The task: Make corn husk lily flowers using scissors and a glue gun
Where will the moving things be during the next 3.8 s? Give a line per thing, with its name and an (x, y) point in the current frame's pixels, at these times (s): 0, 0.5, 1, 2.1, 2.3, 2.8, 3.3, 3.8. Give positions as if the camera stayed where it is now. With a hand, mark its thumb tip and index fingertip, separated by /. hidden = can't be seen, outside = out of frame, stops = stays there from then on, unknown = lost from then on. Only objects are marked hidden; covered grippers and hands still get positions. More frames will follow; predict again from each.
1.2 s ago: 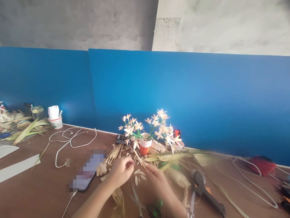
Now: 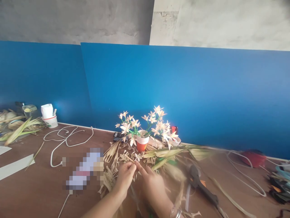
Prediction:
left hand: (136, 165)/(133, 173) (129, 166)/(129, 173) (132, 165)/(135, 165) (135, 164)/(135, 170) (135, 165)/(133, 172) (135, 164)/(132, 173) (132, 166)/(130, 171) (138, 165)/(141, 168)
right hand: (147, 179)/(136, 162) (148, 168)/(145, 168) (148, 169)/(146, 172) (139, 170)/(135, 162) (145, 176)/(135, 162) (148, 177)/(137, 160) (146, 173)/(146, 176) (143, 170)/(141, 170)

